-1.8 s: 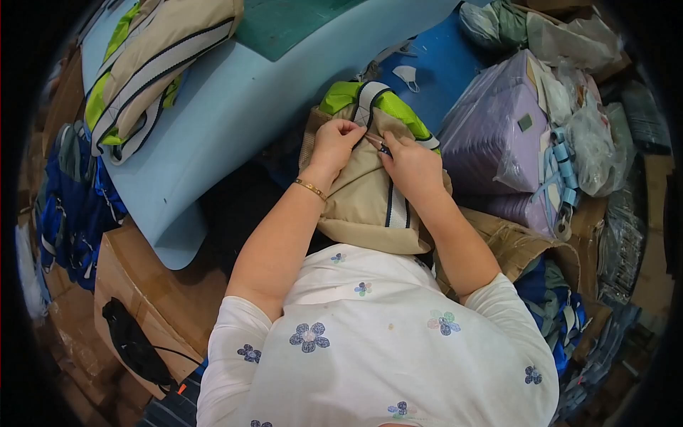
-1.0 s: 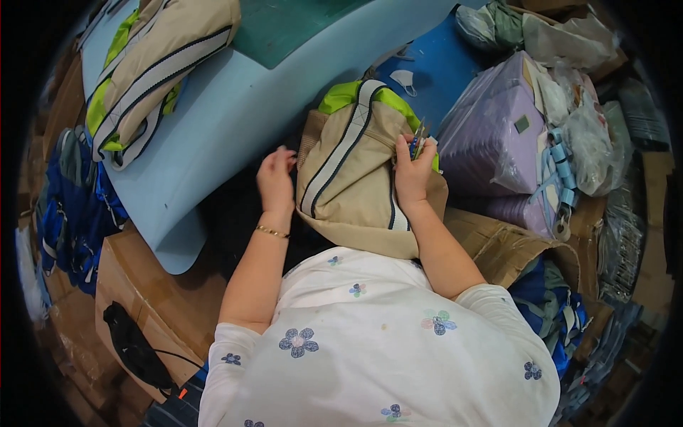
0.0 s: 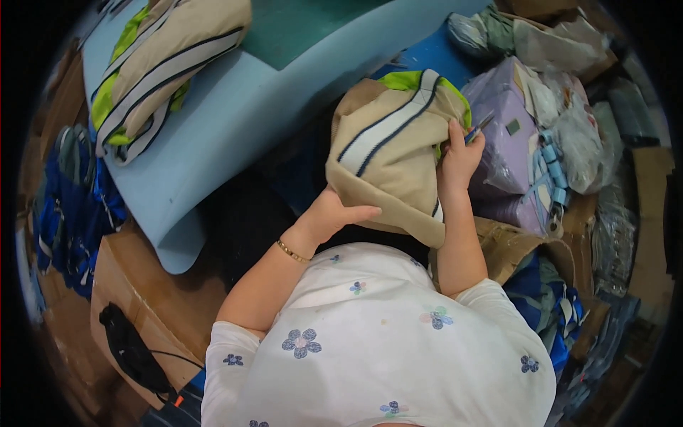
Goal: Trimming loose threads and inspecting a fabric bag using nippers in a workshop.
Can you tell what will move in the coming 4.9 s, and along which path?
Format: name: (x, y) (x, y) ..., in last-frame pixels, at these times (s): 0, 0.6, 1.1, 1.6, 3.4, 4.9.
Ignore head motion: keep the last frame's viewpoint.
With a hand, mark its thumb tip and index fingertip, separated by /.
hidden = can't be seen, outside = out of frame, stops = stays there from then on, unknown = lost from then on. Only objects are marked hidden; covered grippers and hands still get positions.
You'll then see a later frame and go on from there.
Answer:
beige and lime-green fabric bag: (395, 152) (400, 127) (389, 114) (372, 160) (357, 158) (435, 187)
blue and green thread nippers: (476, 130) (530, 78) (499, 112) (461, 165) (292, 15) (298, 18)
left hand: (375, 210)/(372, 168) (322, 148)/(340, 121) (346, 188)/(376, 176) (336, 156)/(329, 163) (322, 168)/(336, 170) (454, 236)/(411, 105)
right hand: (453, 120)/(463, 126) (500, 65)/(515, 74) (485, 99)/(493, 106) (443, 161)/(451, 165) (296, 23)/(307, 1) (413, 176)/(385, 148)

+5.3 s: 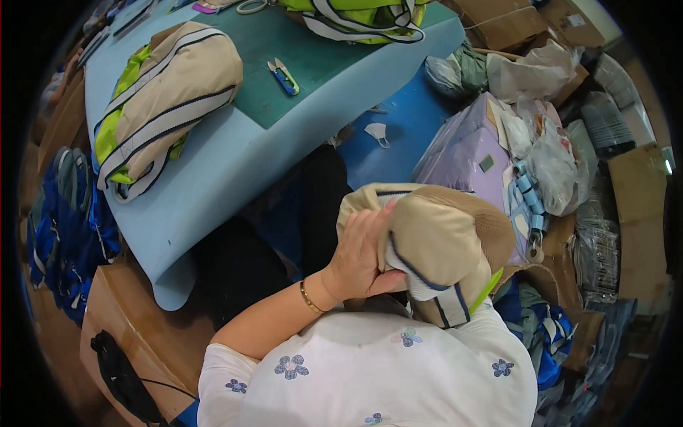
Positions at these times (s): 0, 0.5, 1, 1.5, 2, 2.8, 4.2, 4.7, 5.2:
beige and lime-green fabric bag: (429, 248) (435, 181) (420, 193) (377, 234) (371, 237) (354, 221) (337, 224) (335, 233) (320, 234)
blue and green thread nippers: (283, 77) (283, 77) (283, 77) (283, 77) (283, 77) (283, 77) (283, 77) (287, 71) (339, 209)
left hand: (408, 277)/(392, 204) (372, 191)/(364, 131) (353, 160)/(337, 121) (314, 176)/(309, 181) (308, 189)/(302, 198) (317, 259)/(324, 236) (300, 254)/(304, 251) (306, 268)/(303, 260) (307, 255)/(300, 249)
right hand: (446, 281)/(426, 260) (464, 180)/(445, 162) (407, 162)/(384, 147) (365, 239)/(343, 235) (366, 272)/(349, 265) (316, 277)/(311, 272) (317, 241)/(313, 244) (287, 74)/(293, 58) (335, 217)/(329, 195)

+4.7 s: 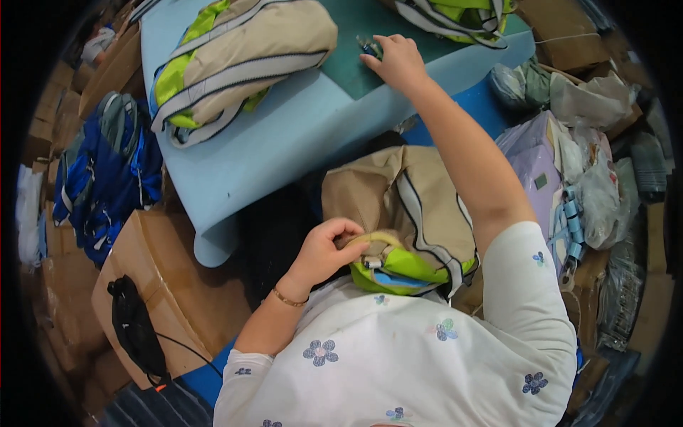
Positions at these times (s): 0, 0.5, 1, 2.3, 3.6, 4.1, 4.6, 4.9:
beige and lime-green fabric bag: (399, 216) (387, 214) (402, 202) (405, 208) stops
blue and green thread nippers: (369, 48) (414, 191) (405, 234) (406, 221) (403, 251) (422, 223) (405, 202) (407, 211)
left hand: (365, 245)/(362, 236) (369, 232)/(363, 225) (377, 229)/(377, 223) (373, 233)/(379, 234) (376, 243)/(382, 238) (376, 240)/(376, 234) (369, 237)/(381, 220) (365, 231)/(374, 210)
right hand: (370, 51)/(376, 37) (409, 199)/(405, 176) (410, 253)/(413, 224) (393, 239)/(404, 219) (407, 269)/(412, 241) (417, 241)/(425, 217) (400, 222)/(396, 208) (390, 224)/(398, 205)

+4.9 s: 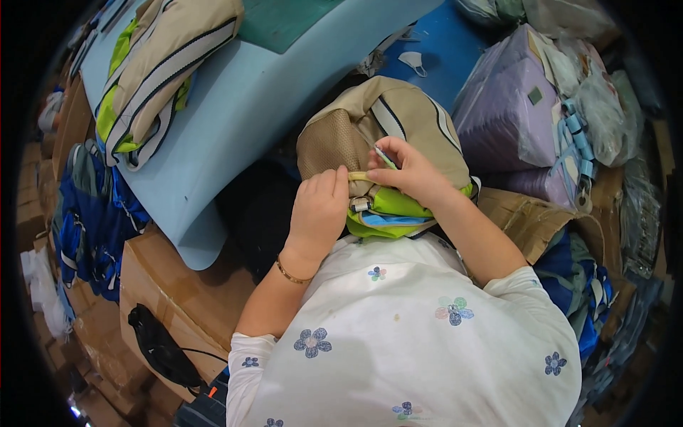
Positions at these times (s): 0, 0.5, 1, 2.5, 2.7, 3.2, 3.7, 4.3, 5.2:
beige and lime-green fabric bag: (382, 152) (383, 153) (378, 155) (383, 153) (383, 154) (378, 155) (377, 153) (380, 157) (399, 145)
blue and green thread nippers: (383, 157) (375, 162) (394, 177) (389, 201) (389, 202) (448, 142) (415, 92) (377, 71) (284, 6)
left hand: (342, 191)/(344, 165) (349, 196)/(350, 180) (356, 199)/(355, 197) (365, 198)/(363, 194) (365, 199)/(364, 195) (356, 205)/(358, 195) (307, 216)/(308, 208) (327, 122)/(321, 127) (357, 140)/(360, 114)
right hand: (367, 176)/(371, 153) (364, 179)/(373, 158) (395, 197)/(398, 168) (395, 219)/(399, 191) (396, 218)/(397, 191) (435, 146)/(443, 134) (403, 100)/(417, 95) (372, 79)/(384, 61) (371, 135)/(383, 122)

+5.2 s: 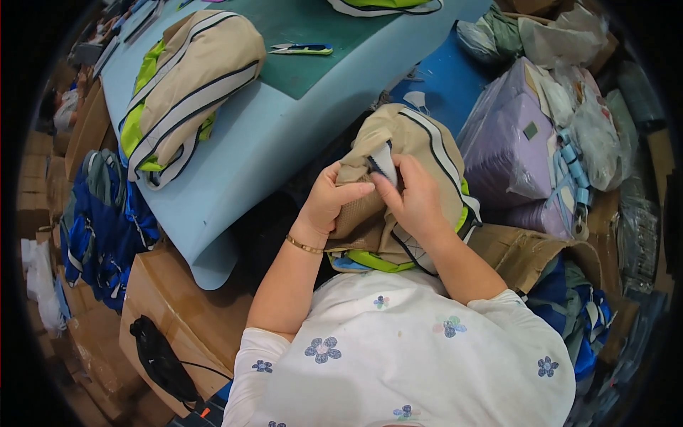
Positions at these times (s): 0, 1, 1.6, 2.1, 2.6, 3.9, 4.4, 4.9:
beige and lime-green fabric bag: (401, 188) (390, 176) (384, 170) (415, 190) (418, 197) (407, 207) stops
left hand: (364, 182)/(367, 158) (335, 162)/(359, 122) (302, 134)/(310, 132) (371, 229)/(321, 155) (410, 236)/(385, 168) (386, 198)/(365, 136) (373, 215)/(370, 159) (382, 236)/(378, 184)
right hand: (377, 178)/(388, 166) (405, 135)/(414, 116) (457, 172)/(440, 155) unknown

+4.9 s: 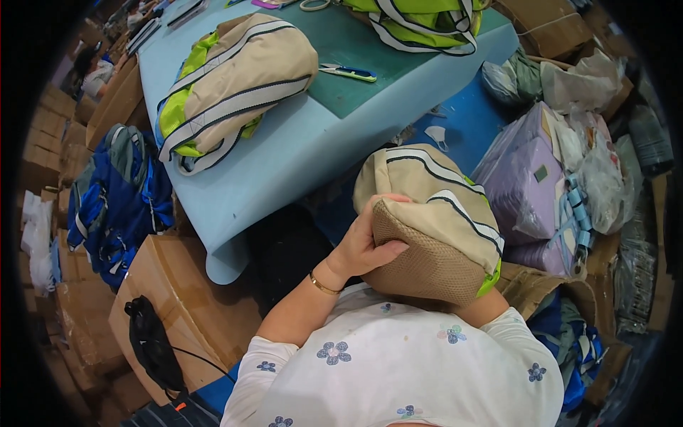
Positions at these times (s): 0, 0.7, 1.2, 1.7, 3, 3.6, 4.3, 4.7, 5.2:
beige and lime-green fabric bag: (429, 224) (404, 212) (411, 211) (421, 214) (402, 211) (403, 206) (410, 210) stops
blue and green thread nippers: (347, 73) (347, 73) (347, 73) (347, 73) (354, 65) (416, 228) (423, 229) (420, 238) (425, 239)
left hand: (405, 250)/(406, 204) (323, 203)/(327, 189) (330, 204)/(336, 189) (377, 210)/(380, 197) (383, 209)/(384, 194) (386, 224)/(391, 196) (382, 222)/(392, 200) (383, 225)/(395, 203) (386, 227)/(397, 204)
right hand: (401, 218)/(382, 197) (455, 246)/(433, 215) (468, 224)/(450, 201) (483, 219)/(465, 209) (359, 61)/(365, 59) (419, 244)/(423, 207) (425, 246)/(427, 218) (424, 254)/(421, 227) (429, 256)/(427, 232)

